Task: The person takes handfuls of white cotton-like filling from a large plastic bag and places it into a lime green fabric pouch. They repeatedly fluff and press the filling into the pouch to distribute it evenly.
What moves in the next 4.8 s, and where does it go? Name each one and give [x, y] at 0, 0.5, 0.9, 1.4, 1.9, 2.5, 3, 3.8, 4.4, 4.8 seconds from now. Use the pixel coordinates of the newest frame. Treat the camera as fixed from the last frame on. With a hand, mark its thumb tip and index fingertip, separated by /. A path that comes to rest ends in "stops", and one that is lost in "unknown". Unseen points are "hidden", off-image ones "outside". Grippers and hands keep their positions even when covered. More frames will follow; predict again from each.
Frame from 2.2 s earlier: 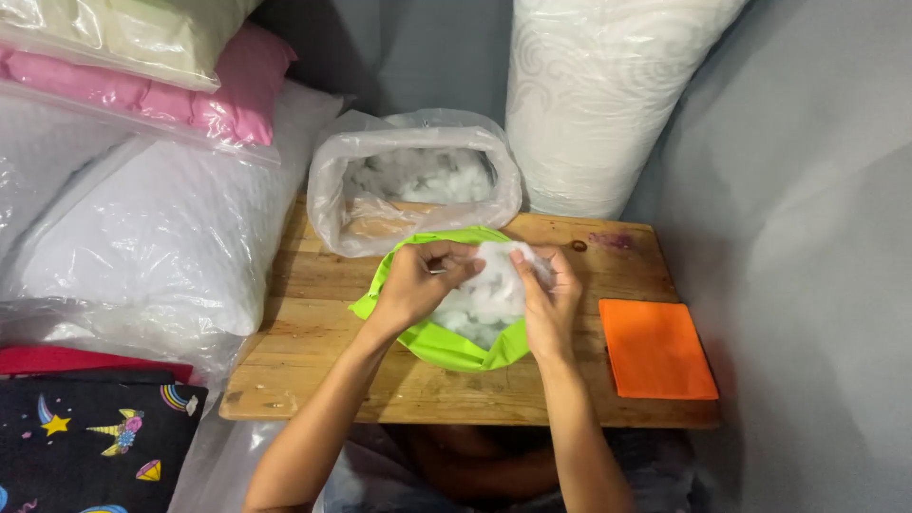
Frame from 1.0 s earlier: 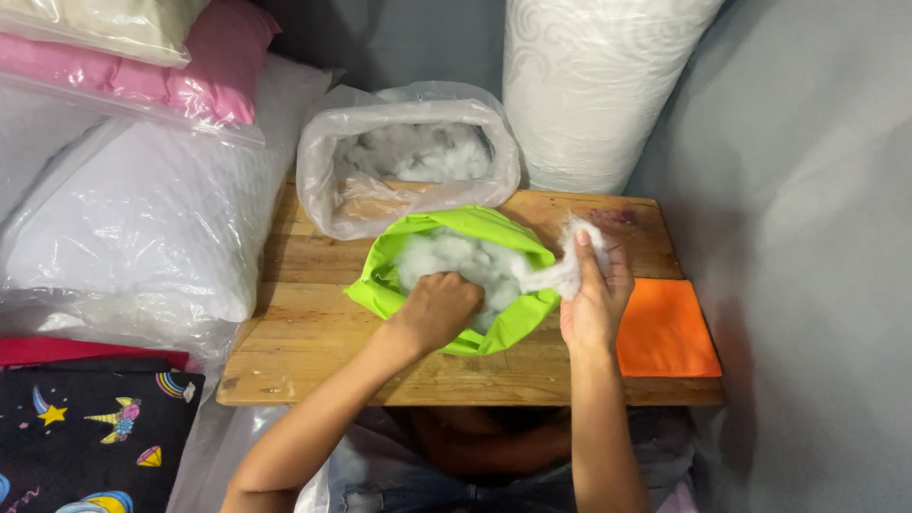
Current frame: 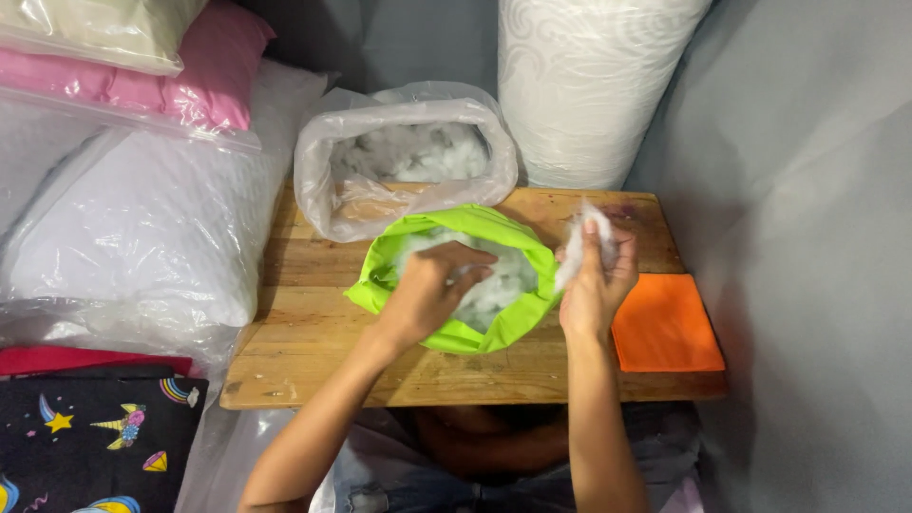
small tuft of white filling: [586, 244] [539, 242] [504, 250] [558, 229] [531, 246] hidden hidden hidden hidden hidden
left hand: [490, 271]/[498, 262] [488, 259]/[492, 246] [469, 251]/[472, 240] [479, 250]/[491, 242] [474, 266]/[472, 252] [384, 283]/[369, 278] [372, 282]/[367, 282] [378, 278]/[373, 280] [404, 293]/[353, 286] [381, 315]/[360, 274]
right hand: [591, 218]/[598, 229] [537, 234]/[547, 236] [510, 247]/[528, 249] [561, 236]/[573, 232] [541, 258]/[549, 247] [484, 269]/[473, 255] [461, 290]/[463, 269] [426, 295]/[424, 254] [526, 289]/[550, 276] [571, 296]/[564, 282]

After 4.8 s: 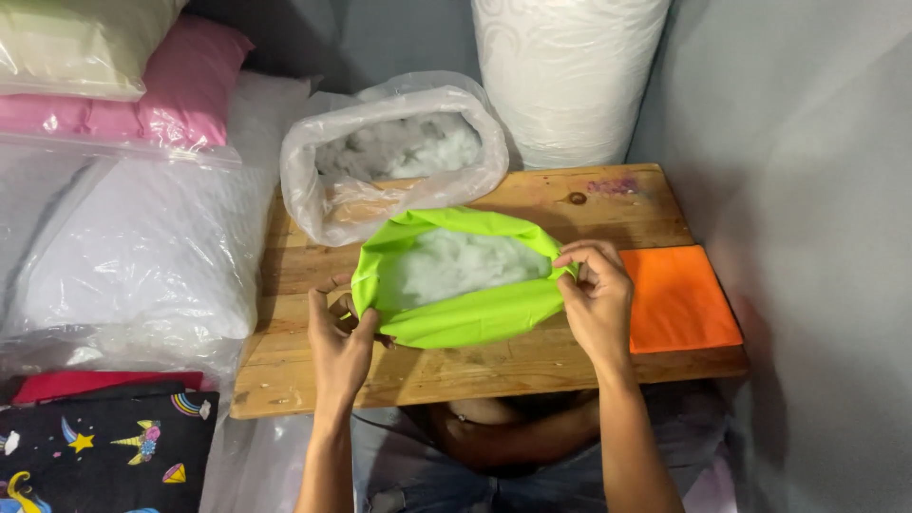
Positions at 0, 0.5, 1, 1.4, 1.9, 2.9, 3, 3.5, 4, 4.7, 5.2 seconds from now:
lime green fabric pouch: [460, 276] [464, 296] [447, 308] stops
large clump of white filling: hidden hidden hidden hidden hidden hidden hidden [415, 148] [407, 143] [389, 176] [412, 200]
left hand: [372, 315]/[348, 275] [344, 299]/[332, 284] [375, 185]/[368, 171] [386, 201]/[378, 197] [393, 202]/[383, 198] [403, 203]/[393, 199] [403, 201]/[394, 198] [401, 199]/[394, 193] [396, 202]/[350, 131] [355, 216]/[363, 141] [388, 239]/[397, 163]
right hand: [567, 278]/[557, 266] [559, 303]/[571, 291] [477, 143]/[475, 135] [429, 148]/[416, 133] [411, 165]/[404, 160] [399, 182]/[373, 158] [402, 177]/[388, 172] [444, 150]/[411, 129] [434, 122]/[441, 126] [399, 176]/[414, 161] [396, 188]/[458, 150]

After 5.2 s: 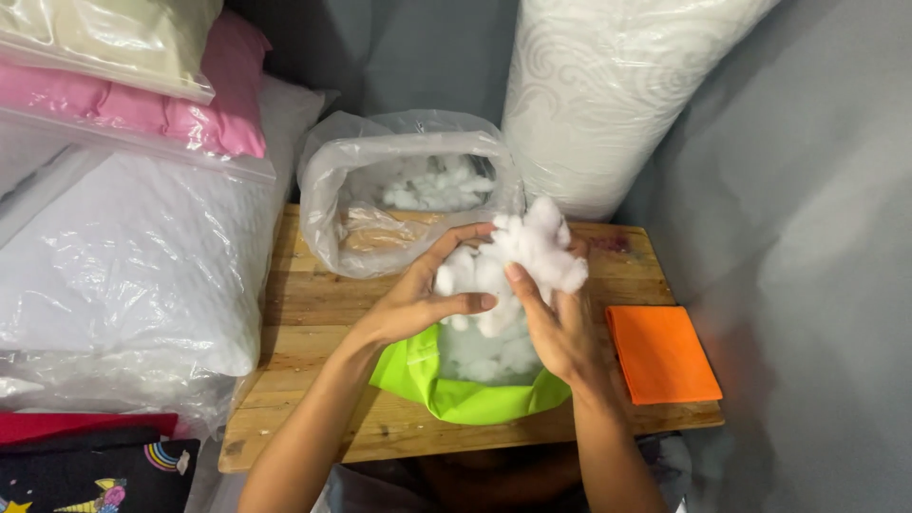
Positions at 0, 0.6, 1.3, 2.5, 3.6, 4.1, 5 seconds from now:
large clump of white filling: [510, 265] [501, 289] [481, 294] [492, 289] stops
left hand: [488, 303]/[492, 224] [481, 245]/[494, 213] [498, 262]/[491, 243] [499, 286]/[490, 252] [499, 289]/[486, 243] stops
right hand: [505, 254]/[552, 220] [527, 250]/[523, 241] [479, 254]/[490, 248] [510, 329]/[514, 316] [517, 319]/[513, 311] [521, 326]/[521, 319] [569, 453]/[562, 457]

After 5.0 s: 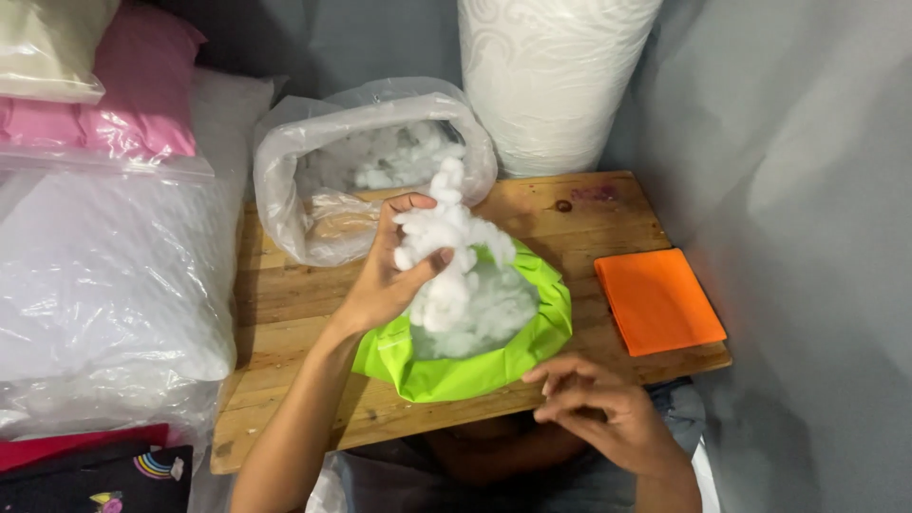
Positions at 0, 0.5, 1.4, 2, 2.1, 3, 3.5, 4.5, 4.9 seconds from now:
large clump of white filling: [446, 249] [444, 255] [423, 289] [446, 294] [445, 294] [442, 298] [450, 300] stops
left hand: [446, 253]/[431, 209] [438, 261]/[437, 210] [430, 264]/[434, 258] [450, 283]/[460, 274] [450, 289]/[459, 283] [446, 293]/[451, 288] [445, 295]/[449, 292] [440, 293]/[450, 286] [446, 292]/[453, 284]
right hand: [546, 415]/[538, 420] [500, 264]/[495, 247] [517, 290]/[498, 288] [488, 327]/[470, 333] [486, 328]/[468, 333] [471, 345]/[468, 342] [530, 413]/[522, 411] [588, 383]/[578, 371] [522, 321]/[516, 321]

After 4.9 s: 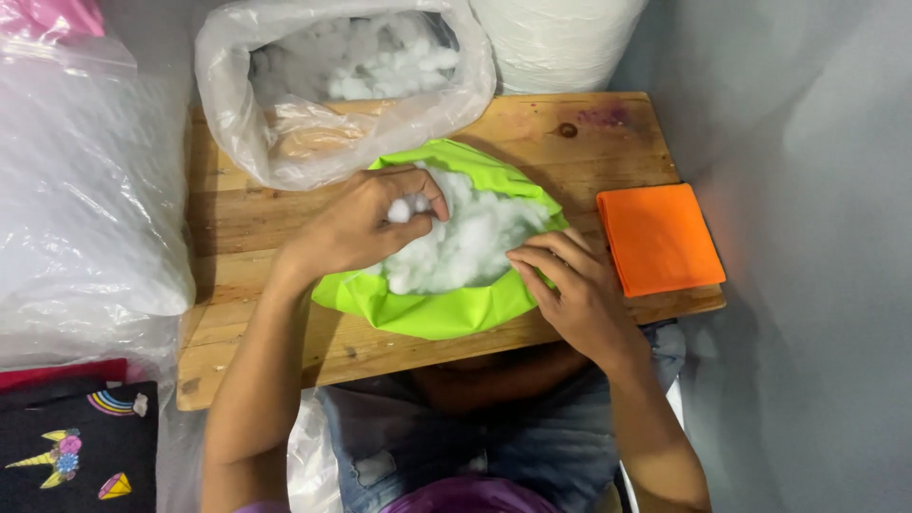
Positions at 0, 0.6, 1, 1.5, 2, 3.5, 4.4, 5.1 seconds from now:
large clump of white filling: [439, 231] [435, 227] [435, 226] [434, 229] [438, 229] [454, 225] [396, 216] [513, 183]
left hand: [431, 224]/[439, 215] [429, 225]/[434, 214] [428, 225]/[434, 216] [424, 228]/[433, 215] [430, 218]/[441, 209] [435, 207]/[446, 166] [396, 171]/[372, 133] [420, 199]/[418, 161]
right hand: [516, 259]/[508, 259] [508, 264]/[510, 268] [511, 265]/[512, 269] [550, 345]/[551, 340] [572, 379]/[554, 381] [550, 192]/[537, 159] [457, 252]/[433, 142] [539, 181]/[531, 152]

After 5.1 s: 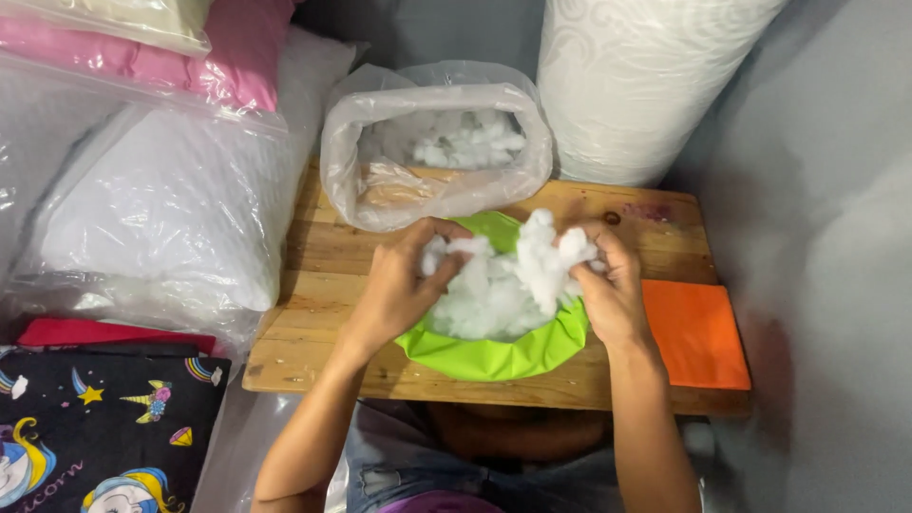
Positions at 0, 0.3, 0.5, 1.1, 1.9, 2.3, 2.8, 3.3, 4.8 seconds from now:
large clump of white filling: [542, 261] [559, 253] [573, 256] [550, 267] [574, 268] [543, 265] [560, 281] [531, 277] hidden
left hand: [461, 262]/[465, 232] [489, 328]/[504, 253] [433, 309]/[469, 296] [495, 315]/[450, 270] [472, 293]/[489, 274] [500, 310]/[506, 229] [400, 207]/[406, 211] [482, 325]/[470, 300] [490, 326]/[487, 312]
right hand: [569, 262]/[565, 238] [570, 271]/[570, 245] [576, 277]/[583, 244] [556, 282]/[561, 251] [577, 282]/[588, 264] [551, 282]/[562, 267] [557, 287]/[573, 279] [534, 290]/[544, 264] [535, 290]/[535, 281]

